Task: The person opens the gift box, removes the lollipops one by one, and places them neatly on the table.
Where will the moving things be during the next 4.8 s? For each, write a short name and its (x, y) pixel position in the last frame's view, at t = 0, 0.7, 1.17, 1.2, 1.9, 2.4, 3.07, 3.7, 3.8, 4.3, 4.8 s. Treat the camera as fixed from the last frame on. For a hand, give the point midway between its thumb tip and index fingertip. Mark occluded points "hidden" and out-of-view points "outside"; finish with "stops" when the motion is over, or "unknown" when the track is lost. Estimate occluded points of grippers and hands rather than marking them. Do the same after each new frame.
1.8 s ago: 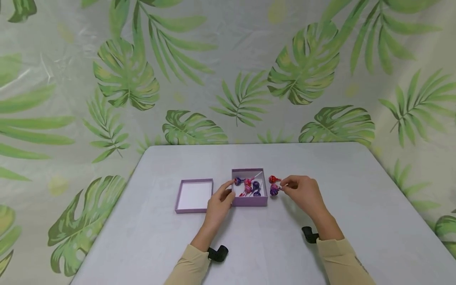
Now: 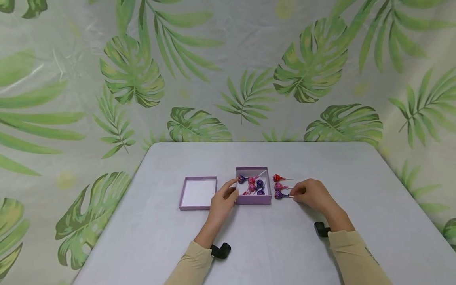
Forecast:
right hand: (294, 196) (298, 186) (287, 180) (286, 179) (269, 180) (266, 182) (262, 191) (263, 186) (261, 184) (249, 179) (251, 182)

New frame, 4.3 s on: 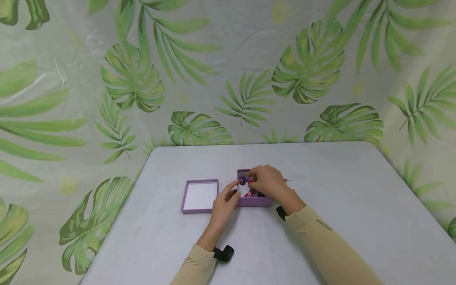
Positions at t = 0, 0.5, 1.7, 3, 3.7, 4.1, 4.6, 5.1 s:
purple lollipop: (260, 194) hidden (257, 186) (275, 188) (282, 199) (282, 201) (281, 205) (282, 205)
right hand: (250, 181) (252, 184) (266, 179) (290, 183) (297, 194) (296, 197) (295, 199) (299, 200)

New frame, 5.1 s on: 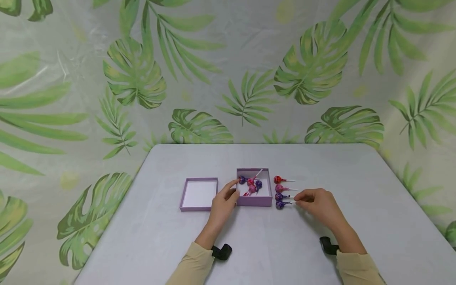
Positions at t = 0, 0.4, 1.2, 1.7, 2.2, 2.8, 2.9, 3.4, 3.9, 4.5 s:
right hand: (298, 200) (301, 203) (305, 203) (302, 191) (288, 180) (264, 175) (261, 177) (254, 186) stops

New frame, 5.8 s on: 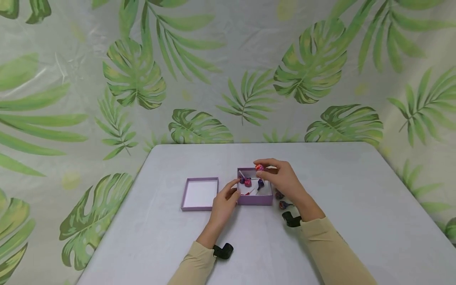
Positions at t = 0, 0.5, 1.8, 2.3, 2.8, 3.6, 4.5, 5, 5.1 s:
pink lollipop: (260, 168) (264, 169) (282, 192) (286, 204) (286, 211) stops
right hand: (258, 168) (266, 169) (289, 190) (294, 201) (293, 209) (293, 213) (301, 208) (300, 197) (297, 194)

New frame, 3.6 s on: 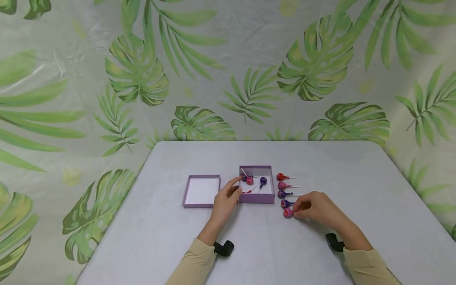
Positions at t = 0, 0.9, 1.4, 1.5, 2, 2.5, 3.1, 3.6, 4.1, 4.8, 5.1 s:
right hand: (295, 212) (303, 208) (302, 196) (299, 193) (275, 180) (259, 178) (258, 181) (257, 182) (253, 178) (252, 187) (252, 185)

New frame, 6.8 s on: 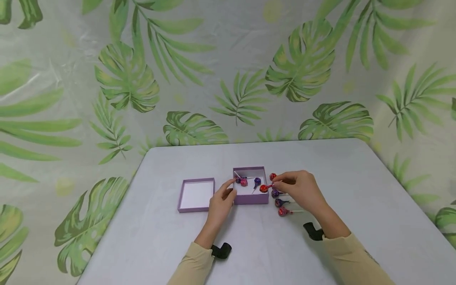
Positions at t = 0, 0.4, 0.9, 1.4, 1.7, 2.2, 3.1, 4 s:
red lollipop: (264, 188) (274, 195) (279, 204) (281, 217) (284, 222) (287, 224) stops
right hand: (276, 183) (286, 189) (291, 199) (293, 210) (296, 216) (301, 219) (301, 221) (300, 209)

